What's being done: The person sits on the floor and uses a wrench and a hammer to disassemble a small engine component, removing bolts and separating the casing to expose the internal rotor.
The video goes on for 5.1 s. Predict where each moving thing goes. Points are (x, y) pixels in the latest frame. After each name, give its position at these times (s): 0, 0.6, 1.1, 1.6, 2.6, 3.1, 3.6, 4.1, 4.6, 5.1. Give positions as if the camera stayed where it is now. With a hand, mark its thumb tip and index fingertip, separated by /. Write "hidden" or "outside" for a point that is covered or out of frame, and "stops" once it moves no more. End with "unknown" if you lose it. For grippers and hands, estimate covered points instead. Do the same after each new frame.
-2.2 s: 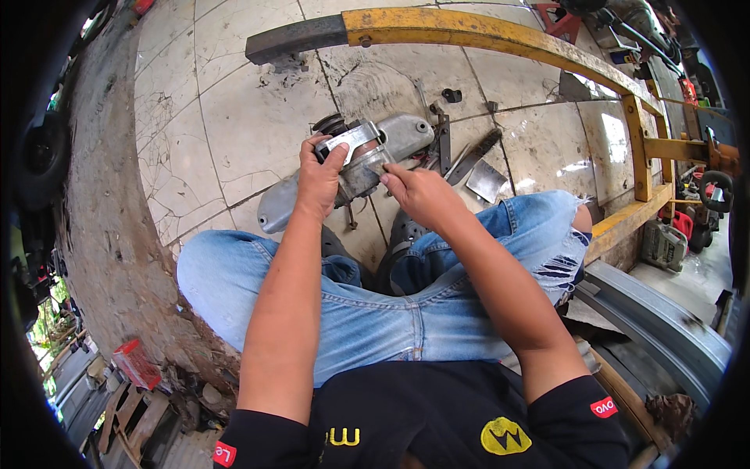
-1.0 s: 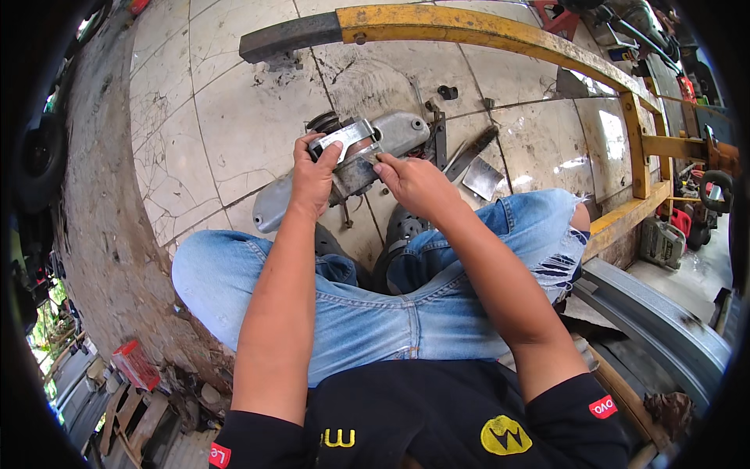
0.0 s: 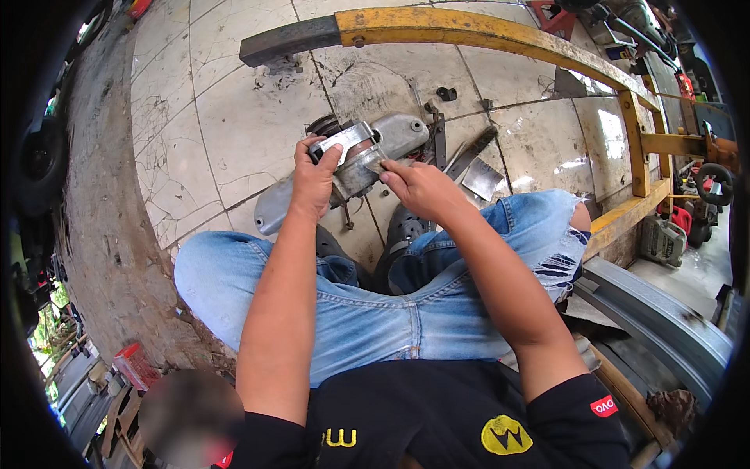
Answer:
dark-handled putty scraper: (380, 170) (399, 149) (398, 176) (382, 177) (379, 175) stops
right hand: (385, 175)/(386, 163) (405, 149)/(402, 156) (387, 189)/(395, 157) (385, 189)/(384, 165) (387, 189)/(385, 166) (385, 187)/(384, 165) (385, 188)/(385, 166) (384, 189)/(384, 166) (388, 186)/(383, 164) (390, 186)/(384, 163)

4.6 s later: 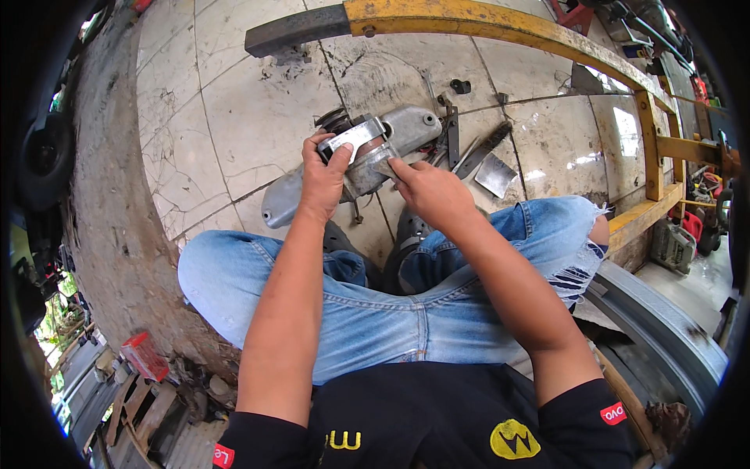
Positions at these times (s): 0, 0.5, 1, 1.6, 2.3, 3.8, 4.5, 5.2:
right hand: (399, 182)/(395, 159) (401, 182)/(396, 158) (401, 181)/(395, 158) (401, 185)/(396, 161) (398, 182)/(395, 160) (395, 187)/(402, 170) (392, 184)/(400, 167) (390, 185)/(398, 174)

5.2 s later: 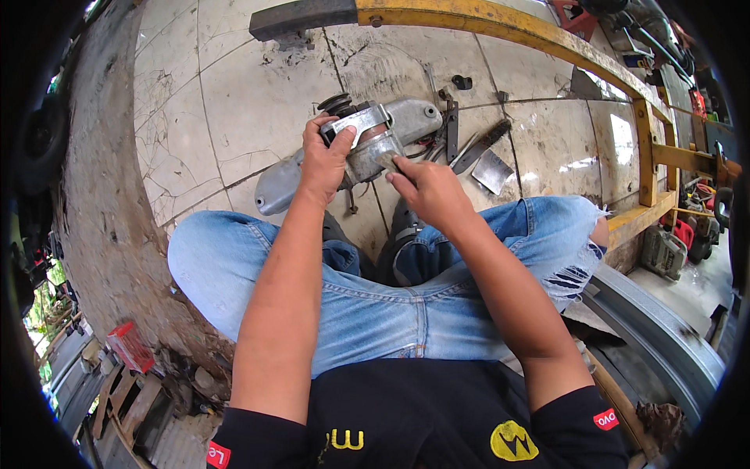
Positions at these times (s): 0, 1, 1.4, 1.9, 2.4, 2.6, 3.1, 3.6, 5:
dark-handled putty scraper: (393, 164) (439, 172) (443, 165) (444, 188) (436, 196) (432, 185) (431, 191) stops
left hand: (350, 130)/(336, 121) (352, 115)/(338, 111) (357, 108)/(338, 105) (342, 115)/(332, 115) (341, 128)/(331, 125) stops
right hand: (390, 174)/(398, 164) (427, 152)/(431, 145) (423, 147)/(439, 135) (413, 158)/(425, 161) (407, 159)/(417, 164) (405, 151)/(415, 157) (406, 152)/(418, 159) (406, 151)/(418, 157) (409, 152)/(413, 154)

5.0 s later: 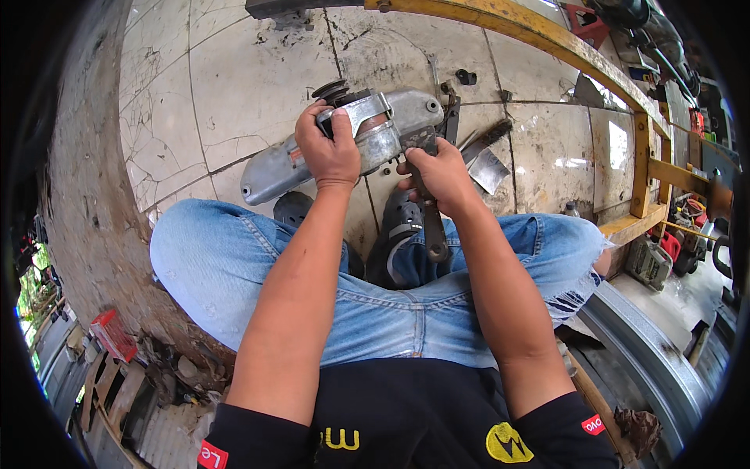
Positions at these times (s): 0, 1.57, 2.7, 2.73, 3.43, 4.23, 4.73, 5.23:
dark-handled putty scraper: (428, 195) (416, 189) (441, 183) (441, 183) (433, 173) (463, 154) (441, 185) (441, 185)
thin steel rod tool: (468, 140) (468, 140) (468, 140) (468, 140) (468, 140) (463, 148) (461, 152) (465, 163)
right hand: (409, 148)/(413, 150) (401, 137)/(402, 141) (414, 166)/(411, 153) (413, 170)/(409, 156) (412, 162)/(409, 149) (455, 131)/(461, 121) (452, 156)/(454, 156) (463, 147)/(472, 153)

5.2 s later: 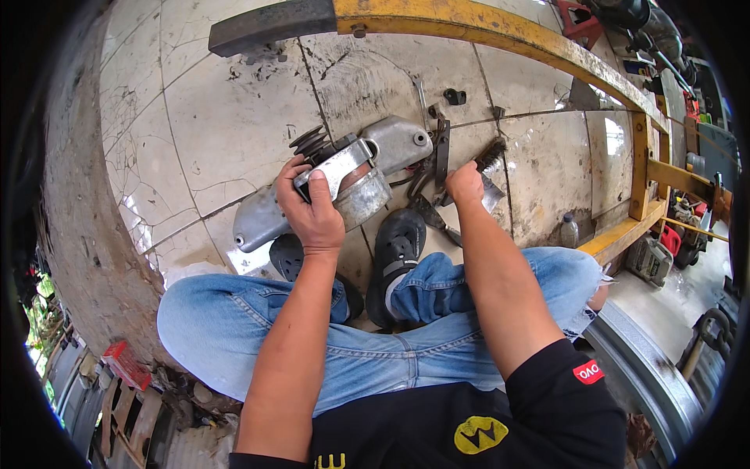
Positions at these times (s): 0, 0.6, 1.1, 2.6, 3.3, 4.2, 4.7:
thin steel rod tool: (457, 185) (484, 145) (429, 171) (427, 155) (442, 160) (437, 158) (467, 162)
left hand: (314, 174)/(304, 167) (314, 168)/(306, 162) (316, 151)/(304, 146) (320, 155)/(308, 151) (325, 154)/(310, 149) (315, 154)/(305, 149) (310, 152)/(303, 149)
right hand: (455, 169)/(464, 174) (469, 139)/(463, 145) (413, 162)/(402, 160) (405, 151)/(410, 154) (416, 152)/(417, 157) (414, 152)/(416, 157) (438, 155)/(438, 161)

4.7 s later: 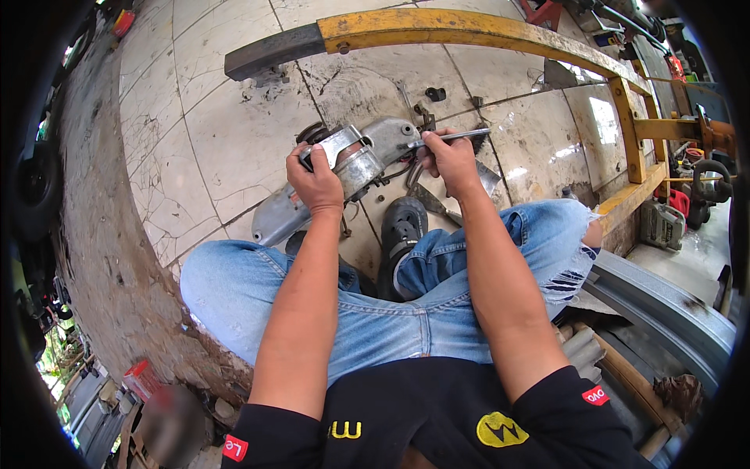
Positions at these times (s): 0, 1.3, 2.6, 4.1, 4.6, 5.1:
silver alternator with pulley: (348, 162) (345, 164) (338, 150) (334, 150) (339, 153) (369, 171)
thin steel rod tool: (448, 137) (406, 154) (401, 141) (384, 174) (392, 155) (404, 154)
left hand: (315, 146)/(309, 147) (294, 160)/(305, 145) (316, 132)/(307, 126) (324, 135)/(299, 127) (306, 132)/(299, 132) (325, 146)/(331, 162)
right hand: (421, 135)/(424, 142) (384, 154)/(385, 152) (375, 138)/(383, 139) (368, 166)/(372, 169) (373, 145)/(384, 149) (388, 154)/(399, 154)

